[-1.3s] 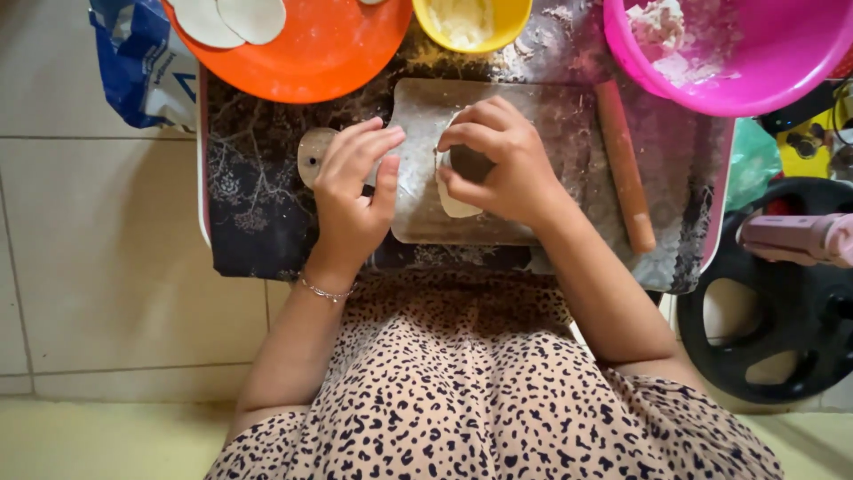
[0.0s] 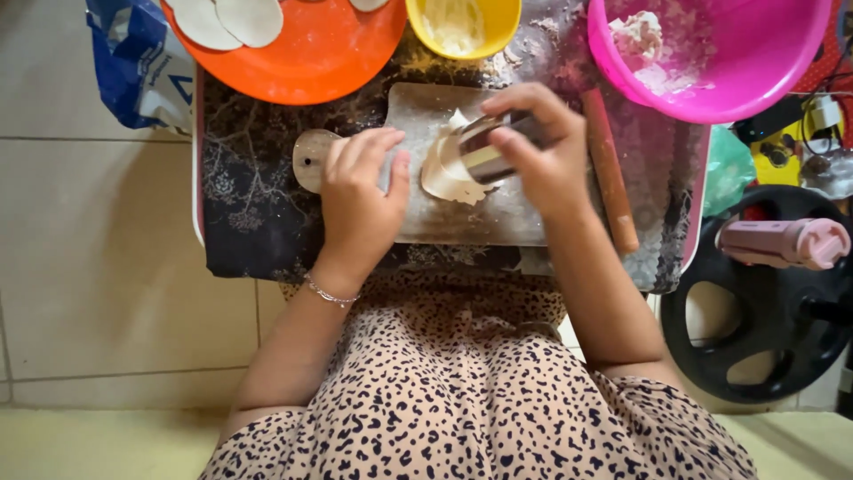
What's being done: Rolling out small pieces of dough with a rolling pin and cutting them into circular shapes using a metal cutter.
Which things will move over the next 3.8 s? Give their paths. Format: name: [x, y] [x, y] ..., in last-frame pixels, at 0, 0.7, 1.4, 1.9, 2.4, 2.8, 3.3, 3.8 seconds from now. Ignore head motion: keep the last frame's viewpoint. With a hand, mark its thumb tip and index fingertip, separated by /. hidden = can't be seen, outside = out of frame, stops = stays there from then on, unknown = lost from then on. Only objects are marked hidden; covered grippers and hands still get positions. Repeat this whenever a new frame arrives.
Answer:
round metal cutter: [498, 145] [560, 133] stops
white dough circle: [449, 169] [452, 165] [454, 162] [451, 176] [277, 54] [240, 57] [228, 67] [210, 64]
dough trimming strip: [461, 184] [490, 174] [522, 172] stops
left hand: [403, 156]/[402, 133] [492, 159]/[495, 158] [452, 181]/[450, 129] [446, 169]/[446, 148] [257, 41]/[253, 28] [208, 45]/[193, 33] [198, 59]/[174, 35] [169, 60]/[136, 46]
right hand: [492, 138]/[490, 109] [506, 147]/[548, 83] [527, 193]/[515, 182] [531, 194]/[524, 178] [533, 198]/[529, 183] [532, 199]/[528, 183] [531, 198]/[527, 182] [513, 203]/[512, 189]

